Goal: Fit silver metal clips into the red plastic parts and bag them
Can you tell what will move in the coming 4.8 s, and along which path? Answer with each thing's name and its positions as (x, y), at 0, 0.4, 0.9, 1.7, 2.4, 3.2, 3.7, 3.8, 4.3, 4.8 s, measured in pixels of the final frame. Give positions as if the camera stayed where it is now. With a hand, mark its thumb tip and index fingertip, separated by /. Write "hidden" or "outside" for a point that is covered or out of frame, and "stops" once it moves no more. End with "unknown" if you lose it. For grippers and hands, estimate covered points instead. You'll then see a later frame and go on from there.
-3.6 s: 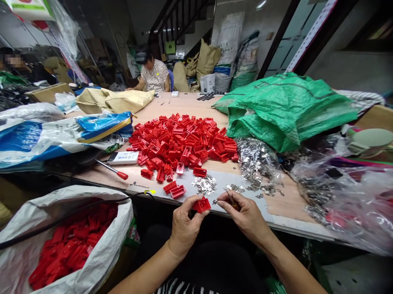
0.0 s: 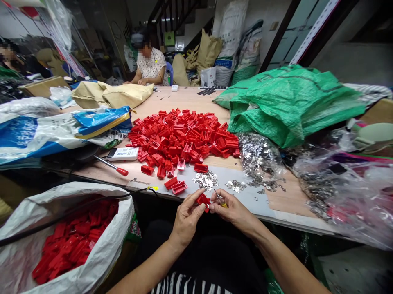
red plastic part: (203, 202) (204, 202) (204, 198) (206, 195) (208, 199) (205, 205) (205, 204) (205, 204) (206, 206) (189, 190)
left hand: (204, 204)/(204, 189) (202, 201)/(202, 188) (210, 204)/(209, 192) (210, 204)/(214, 189) (211, 204)/(211, 192) (198, 194)/(200, 197) (198, 193)/(202, 197) (197, 194)/(202, 197) (202, 197)/(202, 203) (191, 195)/(194, 195)
right hand: (208, 203)/(213, 203) (214, 197)/(218, 200) (218, 201)/(213, 199) (218, 204)/(212, 205) (217, 202)/(211, 201) (211, 207)/(202, 194) (212, 206)/(203, 196) (212, 207)/(203, 197) (214, 198)/(205, 199) (213, 191)/(208, 190)

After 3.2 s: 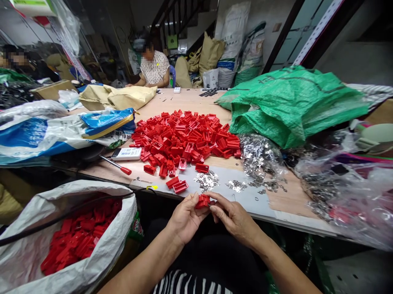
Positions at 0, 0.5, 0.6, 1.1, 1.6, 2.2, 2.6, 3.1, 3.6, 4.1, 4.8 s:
red plastic part: (203, 201) (204, 201) (204, 201) (205, 202) (189, 188) stops
red plastic part: (202, 168) (202, 168) (202, 168) (202, 168) (202, 168) (201, 167) (214, 164) (210, 196) (204, 203) (202, 202) (205, 205)
thin metal pick tool with yellow grip: (215, 203) (215, 203) (215, 203) hidden hidden hidden hidden hidden (234, 194) (234, 185) hidden
left hand: (199, 193)/(201, 196) (198, 192)/(202, 196) (198, 193)/(202, 196) (202, 196)/(203, 202) (192, 194)/(194, 194) (191, 195)/(194, 193) (191, 191)/(194, 182) (198, 199)/(198, 183) (209, 206)/(204, 190) (201, 200)/(201, 187) (205, 203)/(205, 191)
right hand: (211, 205)/(202, 193) (212, 205)/(203, 195) (212, 206)/(204, 196) (214, 197)/(205, 198) (213, 190)/(208, 189) (207, 173)/(201, 166) (219, 172)/(215, 164) (221, 201)/(211, 193) (229, 196)/(224, 195) (230, 185)/(231, 186) (234, 187)/(230, 187)

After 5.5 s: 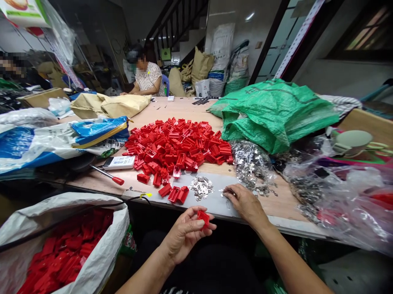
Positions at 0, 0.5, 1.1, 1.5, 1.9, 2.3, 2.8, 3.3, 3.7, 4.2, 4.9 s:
red plastic part: (203, 220) (203, 220) (201, 219) (198, 208) (199, 211) (202, 216) (203, 214) (206, 227) (209, 230) (202, 213) (202, 213)
thin metal pick tool with yellow grip: hidden (229, 194) (230, 197) (230, 200) (218, 213) (218, 214) (227, 204) (221, 217) (225, 224) hidden hidden
left hand: (204, 222)/(205, 209) (199, 215)/(205, 211) (204, 217)/(204, 208) (203, 212)/(200, 201) (204, 215)/(204, 201) (207, 220)/(208, 205) (205, 219)/(206, 203) (210, 230)/(216, 216) (212, 236)/(218, 222) (205, 217)/(203, 206) (204, 216)/(199, 207)
right hand: (228, 192)/(225, 192) (228, 194)/(223, 192) (227, 189)/(227, 190) (218, 203)/(219, 205) (210, 211)/(208, 213) (211, 212)/(207, 215) (215, 207)/(212, 204) (211, 221)/(215, 218) (218, 227)/(215, 223) (215, 201)/(213, 201) (219, 192)/(217, 191)

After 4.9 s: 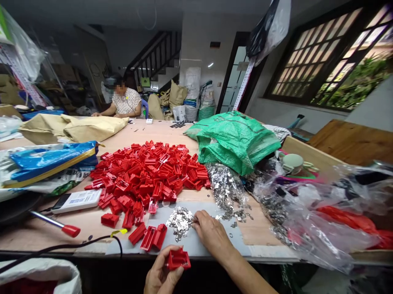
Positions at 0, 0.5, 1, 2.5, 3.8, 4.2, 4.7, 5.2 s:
red plastic part: (179, 260) (176, 261) (175, 261) (184, 255) (184, 247) (186, 249) (178, 250) (177, 258)
thin metal pick tool with yellow grip: hidden hidden hidden hidden (194, 253) (196, 252) (198, 252) (191, 260)
left hand: (182, 263)/(177, 249) (178, 263)/(176, 249) (176, 263)/(174, 247) (188, 259)/(187, 237) (191, 255)/(192, 237) (188, 253)/(192, 238) (187, 256)/(182, 237) (171, 248)/(175, 249)
right hand: (198, 223)/(196, 222) (198, 218)/(196, 219) (195, 220)/(194, 221) (192, 266)/(192, 269) (199, 252)/(192, 252) (199, 250)/(192, 254) (200, 255)/(192, 249) (187, 265)/(176, 244)

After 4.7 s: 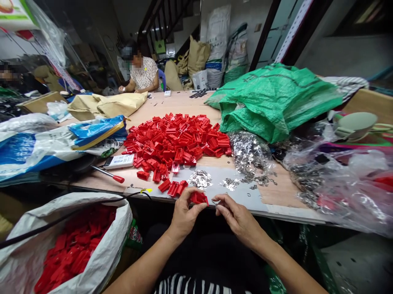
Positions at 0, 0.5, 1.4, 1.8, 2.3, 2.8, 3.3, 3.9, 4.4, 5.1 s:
red plastic part: (182, 187) (182, 187) (182, 187) (182, 187) (182, 187) (182, 186) (119, 253) hidden hidden hidden
red plastic part: (199, 198) (198, 203) (195, 207) (174, 178) (178, 179) (180, 181) (121, 231) hidden hidden hidden
bunch of red plastic parts: (169, 187) (169, 187) (169, 187) (169, 187) (172, 186) (176, 186) (116, 243) hidden hidden hidden
red plastic part: (176, 167) (176, 167) (176, 167) (176, 167) (176, 167) (176, 167) (176, 167) (176, 167) (176, 164) (204, 198)
thin metal pick tool with yellow grip: (217, 203) (210, 206) hidden hidden hidden hidden hidden hidden hidden hidden
left hand: (207, 203)/(203, 190) (193, 196)/(196, 197) (195, 201)/(192, 204) (176, 180)/(177, 181) (185, 189)/(178, 181) (178, 189)/(180, 184) (116, 248)/(117, 236) (163, 215)/(168, 199) (181, 177)/(183, 167) (206, 214)/(213, 214)
right hand: (219, 205)/(212, 200) (207, 208)/(198, 194) (208, 199)/(200, 202) (208, 198)/(200, 200) (211, 199)/(204, 202) (212, 199)/(205, 203) (214, 197)/(208, 201) (214, 196)/(208, 200) (215, 196)/(208, 200) (209, 197)/(204, 191)

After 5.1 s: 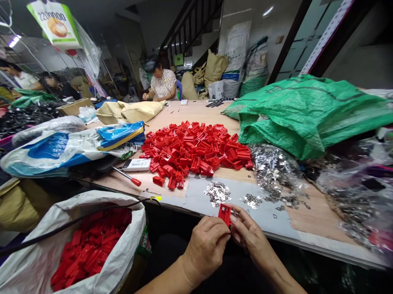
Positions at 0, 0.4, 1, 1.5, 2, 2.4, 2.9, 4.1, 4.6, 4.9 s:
red plastic part: (225, 215) (230, 227) (229, 230) (223, 224) (222, 220) (221, 222) (221, 223) (223, 231) (218, 224) (205, 212)
thin metal pick tool with yellow grip: hidden hidden (263, 212) (259, 208) (245, 218) (238, 225) (242, 224) (237, 227) (237, 231) hidden
left hand: (227, 233)/(235, 235) (226, 230)/(217, 204) (235, 236)/(227, 216) (230, 231)/(220, 219) (227, 226)/(223, 212) (227, 228)/(225, 214) (228, 228)/(223, 213) (232, 241)/(229, 225) (224, 230)/(220, 217) (209, 217)/(205, 205)
right hand: (230, 214)/(223, 206) (228, 222)/(225, 212) (257, 210)/(252, 208) (254, 205)/(251, 205) (234, 216)/(236, 219) (231, 222)/(230, 226) (231, 221)/(228, 227) (230, 228)/(231, 227) (227, 226)/(225, 224) (223, 206)/(217, 203)

